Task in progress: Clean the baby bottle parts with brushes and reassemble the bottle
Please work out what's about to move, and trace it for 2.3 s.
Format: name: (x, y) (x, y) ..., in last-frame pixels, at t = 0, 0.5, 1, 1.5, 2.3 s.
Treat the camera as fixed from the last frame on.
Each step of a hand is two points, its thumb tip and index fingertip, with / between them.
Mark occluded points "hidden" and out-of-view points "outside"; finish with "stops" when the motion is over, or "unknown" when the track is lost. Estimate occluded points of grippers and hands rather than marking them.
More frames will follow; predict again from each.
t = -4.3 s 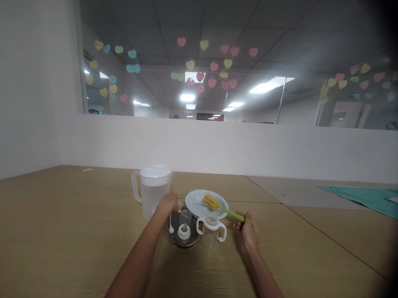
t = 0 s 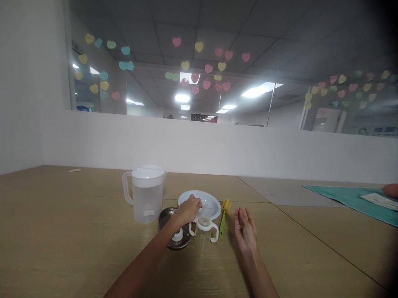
clear bottle straw with white weight: (200, 206) (206, 205) (202, 200) (203, 195) (214, 204)
thin wire straw brush: (209, 208) (217, 209) stops
left hand: (200, 203)/(201, 207) (204, 203)/(206, 207) (208, 202)/(207, 206) (213, 203)/(213, 207) (215, 203)/(218, 207)
right hand: (241, 211)/(246, 209) (227, 210)/(228, 209) (221, 211)/(220, 209) (219, 211)/(219, 208) (224, 210)/(219, 207)

